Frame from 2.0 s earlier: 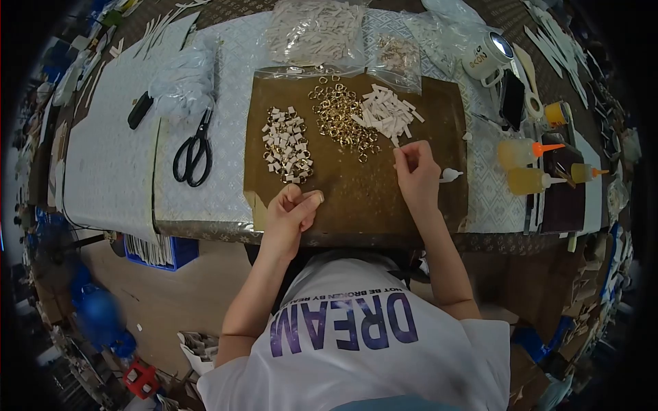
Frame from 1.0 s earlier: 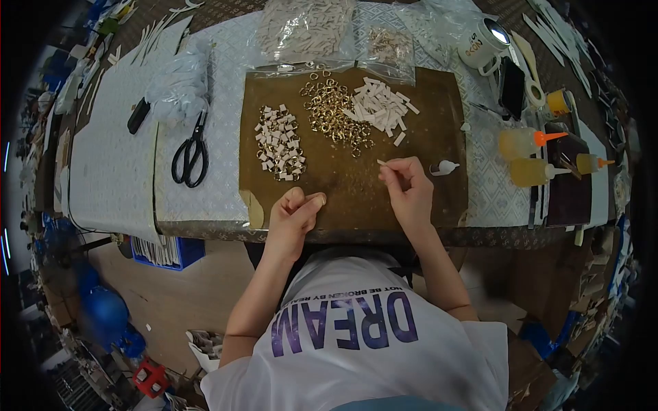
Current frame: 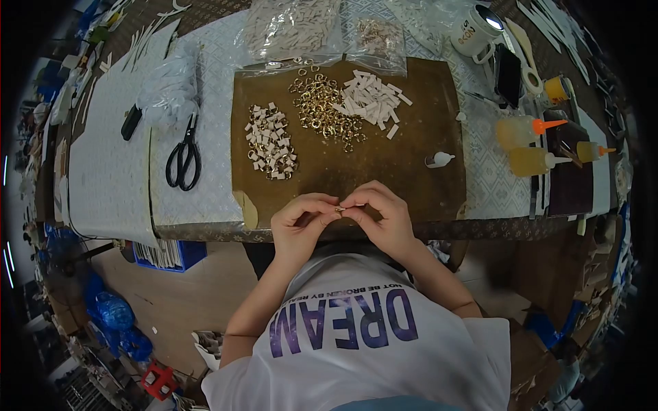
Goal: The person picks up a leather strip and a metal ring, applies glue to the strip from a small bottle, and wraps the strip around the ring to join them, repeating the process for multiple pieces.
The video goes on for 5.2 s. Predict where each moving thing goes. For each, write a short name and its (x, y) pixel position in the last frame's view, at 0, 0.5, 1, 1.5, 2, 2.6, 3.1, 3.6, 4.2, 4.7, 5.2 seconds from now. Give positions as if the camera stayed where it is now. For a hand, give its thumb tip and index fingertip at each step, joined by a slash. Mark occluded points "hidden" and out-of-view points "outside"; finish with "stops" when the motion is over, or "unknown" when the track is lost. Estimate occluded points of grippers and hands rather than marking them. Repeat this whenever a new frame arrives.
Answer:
small white glue bottle: (440, 159) (440, 159) (440, 159) (440, 159) (440, 159) (440, 159) (438, 162) (404, 201) (400, 202) (398, 205) (430, 175)
short cream leather strip: (344, 209) (355, 184) (386, 175) (364, 186) (362, 199) (371, 198) (366, 187) (360, 186) (360, 189) (355, 198) (357, 195)
gold metal ring: hidden hidden hidden (359, 185) (360, 197) (370, 196) (363, 186) (359, 183) (360, 187) (355, 195) (354, 194)
left hand: (334, 216)/(332, 210) (297, 173)/(296, 167) (353, 151)/(349, 144) (350, 183)/(356, 174) (355, 197)/(357, 186) (362, 199)/(364, 187) (357, 186)/(358, 175) (351, 187)/(351, 174) (353, 193)/(354, 181) (347, 198)/(349, 187) (347, 195)/(349, 185)
right hand: (349, 210)/(348, 203) (363, 189)/(359, 180) (396, 179)/(390, 173) (378, 188)/(372, 182) (371, 201)/(372, 196) (385, 199)/(389, 193) (426, 172)/(437, 151) (393, 211)/(405, 187) (392, 213)/(401, 189) (392, 215)/(395, 193) (426, 184)/(427, 162)

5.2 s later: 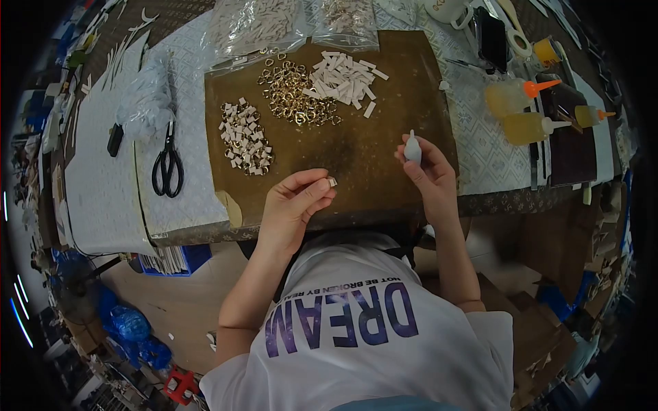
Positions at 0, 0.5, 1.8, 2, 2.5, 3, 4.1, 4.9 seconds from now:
small white glue bottle: (412, 151) (378, 182) (374, 182) (389, 164) (422, 143) stops
short cream leather strip: (332, 182) (333, 179) (327, 178) (327, 177) (331, 182) (332, 181) (306, 196) (254, 262)
short cream leather strip: hidden hidden hidden hidden hidden hidden (367, 106) (293, 231)
left hand: (321, 183)/(323, 172) (322, 183)/(324, 171) (316, 181)/(319, 170) (313, 180)/(318, 169) (323, 184)/(323, 172) (324, 182)/(324, 173) (304, 192)/(280, 204) (257, 251)/(237, 264)
right hand: (408, 162)/(408, 138) (382, 194)/(381, 165) (373, 192)/(375, 166) (388, 180)/(388, 154) (426, 152)/(413, 132) (414, 147)/(421, 130) (367, 113)/(374, 105) (304, 235)/(299, 227)

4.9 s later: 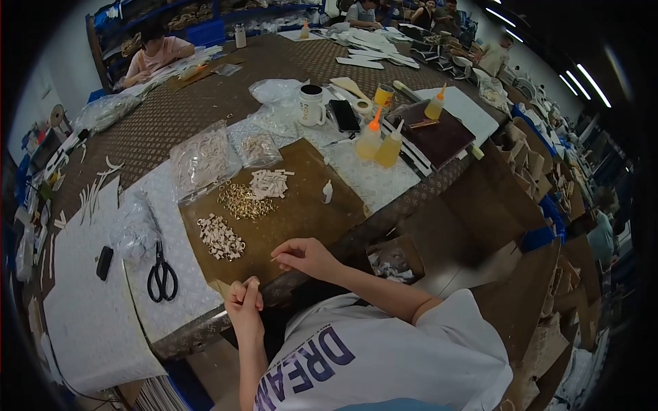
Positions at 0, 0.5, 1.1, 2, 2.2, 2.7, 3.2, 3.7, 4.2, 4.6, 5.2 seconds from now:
short cream leather strip: (255, 281) (279, 236) (299, 225) (259, 241) (257, 239) (252, 236) (247, 233) stops
gold metal ring: hidden hidden (297, 227) (257, 242) (255, 240) (249, 236) (244, 232) stops
short cream leather strip: (273, 259) (295, 231) (304, 218) (272, 232) (288, 223) (295, 213) (287, 220) (286, 225) (292, 227) (294, 222) (288, 218)
gold metal ring: hidden hidden hidden hidden hidden (257, 207) (286, 218) (287, 224) (291, 226) (292, 221) (286, 217)
left hand: (255, 281)/(243, 300) (279, 236)/(265, 249) (296, 221)/(296, 216) (255, 232)/(255, 230) (249, 226)/(248, 221) (260, 209)/(254, 206) (286, 225)/(282, 215) (282, 226)/(286, 219) (288, 227)/(288, 221) (289, 224)/(288, 219) (282, 219)/(281, 216)
right hand: (281, 257)/(276, 257) (303, 230)/(297, 233) (306, 223)/(302, 218) (280, 233)/(275, 233) (293, 224)/(287, 219) (302, 213)/(297, 213) (294, 216)/(289, 219) (293, 220)/(291, 220) (297, 227)/(297, 226) (315, 211)/(317, 206) (320, 205)/(316, 191)

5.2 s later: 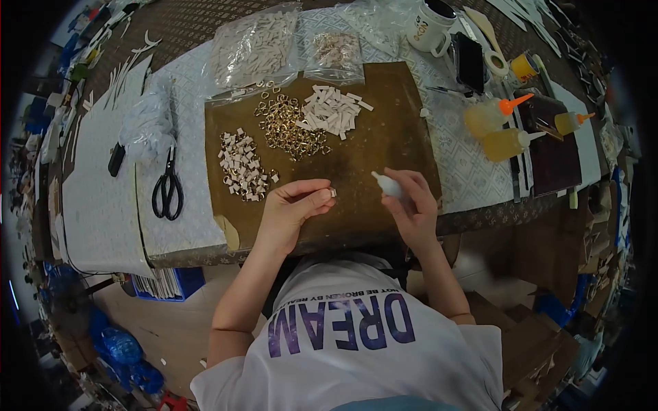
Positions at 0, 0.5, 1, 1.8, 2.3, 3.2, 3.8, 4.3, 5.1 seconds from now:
small white glue bottle: (390, 186) (369, 202) (364, 206) (367, 201) (404, 167) stops
short cream leather strip: (333, 192) (331, 194) (332, 200) (326, 195) (331, 197) (330, 199) (290, 207) (288, 202) (307, 194)
short cream leather strip: hidden hidden hidden hidden hidden hidden hidden (340, 115) (328, 194)
left hand: (322, 193)/(325, 183) (322, 196)/(324, 184) (324, 200)/(326, 189) (314, 197)/(319, 187) (321, 197)/(323, 187) (322, 199)/(315, 193) (286, 209)/(266, 215) (285, 203)/(262, 210) (307, 201)/(289, 213)
right hand: (385, 198)/(390, 174) (365, 215)/(369, 189) (365, 216)/(364, 194) (364, 213)/(365, 188) (404, 175)/(401, 157) (402, 173)/(416, 158) (323, 129)/(325, 120) (342, 126)/(341, 118) (338, 204)/(332, 200)

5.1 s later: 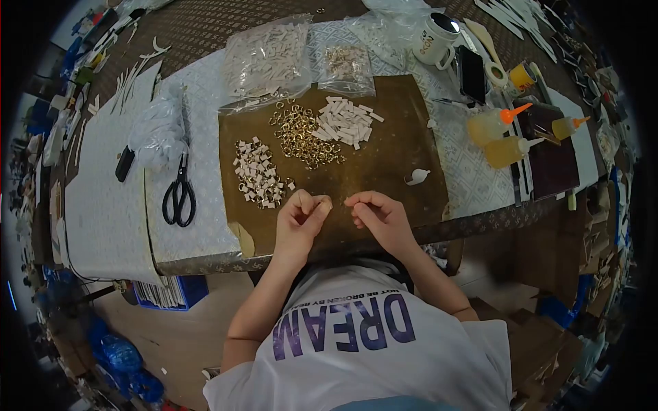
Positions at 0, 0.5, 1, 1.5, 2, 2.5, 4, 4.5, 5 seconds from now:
short cream leather strip: (328, 200) (343, 213) hidden hidden hidden hidden hidden hidden hidden
short cream leather strip: (347, 200) (349, 213) (340, 191) (356, 190) (358, 188) (353, 193) (353, 214) (358, 202) (357, 199)
gold metal ring: hidden hidden hidden hidden (348, 183) (351, 190) (352, 212) (356, 201) (354, 198)
left hand: (327, 207)/(310, 218) (339, 219)/(340, 209) (288, 189)/(288, 182) (316, 165)/(313, 158) (342, 186)/(343, 175) (347, 200)/(346, 191) (346, 213)/(350, 203) (348, 206)/(350, 195) (346, 200)/(348, 191)
right hand: (356, 210)/(350, 206) (351, 220)/(353, 216) (345, 196)/(338, 187) (367, 193)/(361, 189) (369, 192)/(364, 188) (363, 196)/(358, 193) (360, 216)/(362, 214) (388, 205)/(396, 198) (402, 197)/(407, 175)

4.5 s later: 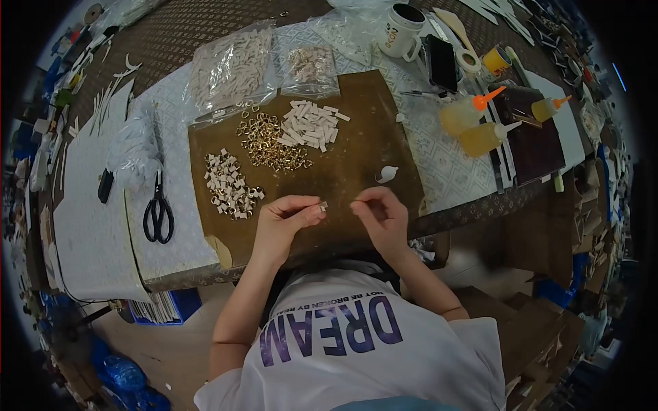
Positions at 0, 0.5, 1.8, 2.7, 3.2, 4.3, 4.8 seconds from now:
small white glue bottle: (388, 174) (376, 185) (355, 208) (386, 174) stops
short cream leather strip: (324, 207) (322, 203) (318, 208) (321, 212) (304, 212) (292, 214) (290, 211)
left hand: (314, 212)/(316, 200) (311, 206)/(314, 196) (307, 212)/(310, 202) (313, 213)/(313, 206) (301, 213)/(284, 215) (294, 215)/(277, 223) (295, 214)/(280, 224)
right hand: (355, 207)/(363, 199) (369, 197)/(373, 174) (353, 217)/(351, 196) (380, 180)/(384, 165) (357, 191)/(365, 180) (319, 199)/(315, 195) (313, 215)/(311, 210)

